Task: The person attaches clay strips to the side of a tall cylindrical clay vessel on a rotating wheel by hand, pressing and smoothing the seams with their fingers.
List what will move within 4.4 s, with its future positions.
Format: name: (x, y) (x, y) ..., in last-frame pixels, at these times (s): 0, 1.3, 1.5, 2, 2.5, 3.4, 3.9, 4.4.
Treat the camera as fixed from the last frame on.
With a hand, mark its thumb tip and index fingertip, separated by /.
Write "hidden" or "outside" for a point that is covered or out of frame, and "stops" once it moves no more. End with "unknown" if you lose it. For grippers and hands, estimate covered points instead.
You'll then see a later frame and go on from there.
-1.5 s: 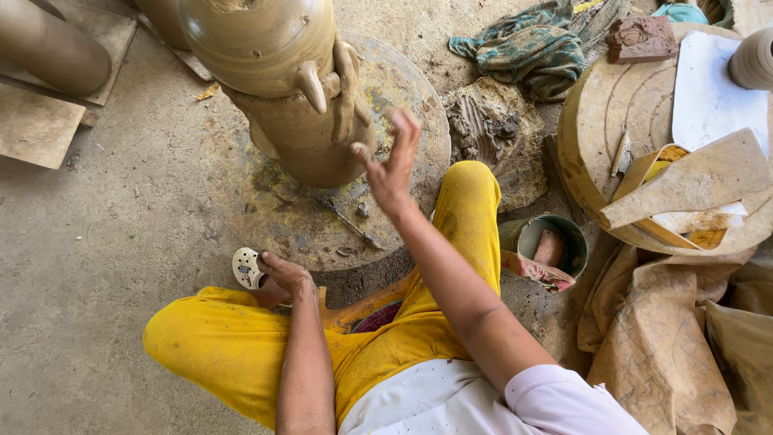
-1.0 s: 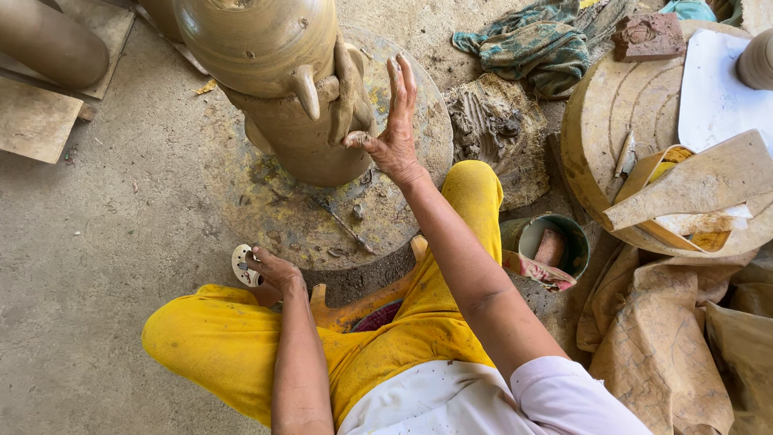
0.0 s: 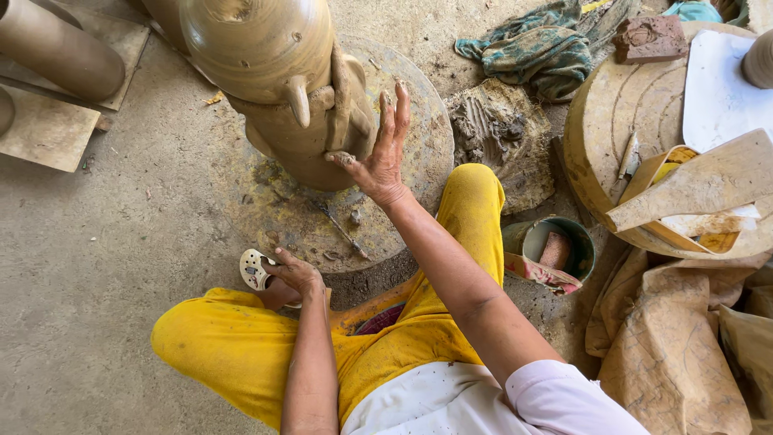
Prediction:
left hand: (276, 248)/(260, 261) (267, 243)/(250, 252) (268, 243)/(250, 254) (276, 247)/(260, 256) (279, 246)/(261, 257) (266, 241)/(249, 250) (253, 258)/(263, 267) (256, 263)/(276, 263)
right hand: (326, 158)/(385, 97) (348, 124)/(411, 40) (338, 141)/(392, 82) (302, 176)/(333, 121) (294, 175)/(335, 119) (332, 190)/(324, 164) (343, 164)/(313, 146) (326, 225)/(295, 192)

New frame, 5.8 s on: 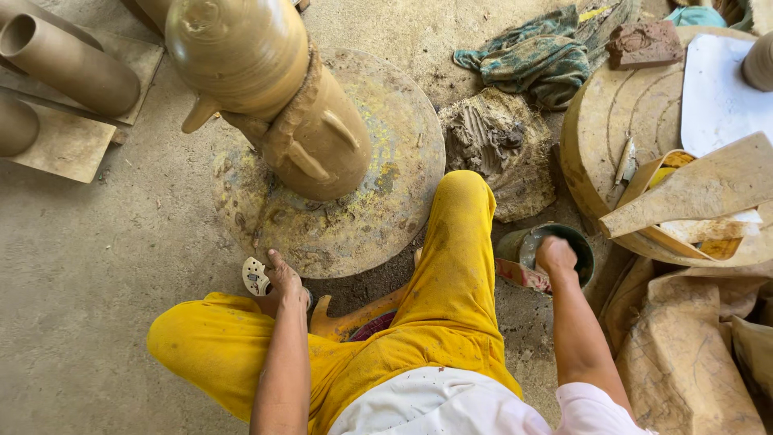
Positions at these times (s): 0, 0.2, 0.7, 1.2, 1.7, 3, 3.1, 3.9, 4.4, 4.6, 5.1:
tall clay vessel with domed top and spout: (275, 97) (275, 97) (305, 98) (309, 100) (310, 100) (302, 105) (302, 105) (314, 106) stops
clay-stained round pottery wheel: (326, 167) (324, 172) (314, 177) (315, 177) (315, 177) (318, 172) (319, 172) (318, 175) stops
left hand: (270, 249)/(268, 258) (270, 251)/(269, 260) (278, 247)/(273, 258) (271, 244)/(267, 254) (260, 240)/(261, 249) (259, 238)/(262, 246) (259, 238)/(262, 246) (260, 236)/(263, 244) (261, 237)/(261, 244) (261, 238)/(261, 245) (252, 237)/(251, 246)
right hand: (542, 244)/(543, 243) (516, 176)/(518, 178) (310, 142)/(293, 132) (300, 162)/(286, 154) (306, 135)/(300, 129) (290, 134)/(343, 64) (280, 138)/(337, 71) (298, 134)/(285, 114) (294, 134)/(284, 100) (297, 125)/(269, 110) (295, 129)/(320, 50)

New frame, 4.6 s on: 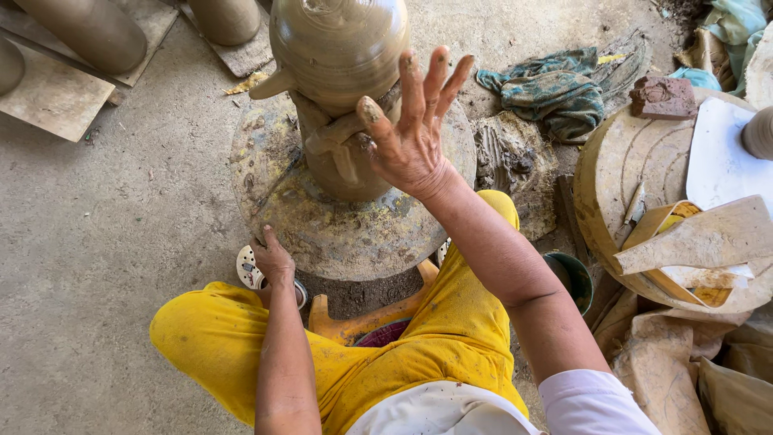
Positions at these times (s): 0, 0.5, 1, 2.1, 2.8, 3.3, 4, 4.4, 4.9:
tall clay vessel with domed top and spout: (343, 97) (351, 94) (362, 89) (376, 85) (365, 86) (370, 84) (369, 84) (368, 84) (360, 85)
left hand: (265, 225)/(261, 232) (256, 223)/(251, 233) (281, 251)/(273, 254) (254, 247)/(253, 252) (284, 254)/(272, 257) (275, 251)/(269, 257) (282, 254)/(266, 266) (263, 248)/(255, 246) (283, 252)/(267, 257)
right hand: (356, 119)/(362, 102) (358, 123)/(437, 52) (350, 117)/(423, 54) (339, 129)/(425, 62) (362, 117)/(424, 48) (366, 114)/(430, 50) (366, 125)/(445, 36) (365, 124)/(440, 37) (372, 122)/(442, 25)

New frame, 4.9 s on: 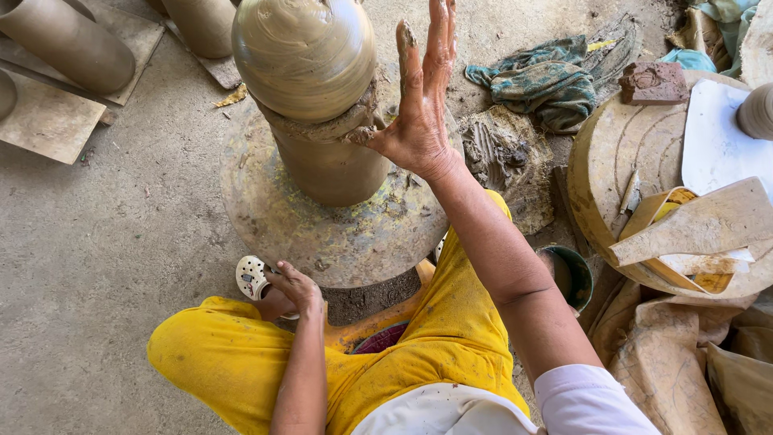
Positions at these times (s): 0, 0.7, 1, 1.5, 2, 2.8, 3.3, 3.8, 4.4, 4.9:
tall clay vessel with domed top and spout: (316, 101) (315, 102) (314, 101) (310, 103) (313, 105) (390, 94) (390, 94) (390, 94) (342, 115) (329, 120)
clay-stained round pottery wheel: (342, 176) (342, 177) (340, 176) (339, 176) (340, 176) (231, 121) (316, 166) (324, 169) stops
left hand: (277, 261)/(262, 266) (268, 255)/(257, 257) (278, 259)/(259, 267) (266, 257)/(252, 259) (266, 254)/(251, 256) (161, 250)/(152, 257) (237, 243)/(221, 253) (245, 250)/(234, 254) (249, 252)/(234, 257) (258, 258)/(244, 265)
right hand: (348, 130)/(405, 30) (350, 137)/(407, 36) (341, 136)/(408, 37) (341, 139)/(401, 49) (342, 141)/(419, 55) (520, 155)/(510, 143) (519, 262)/(518, 262) (473, 196)/(466, 184) (351, 140)/(350, 99) (351, 152)/(354, 100)

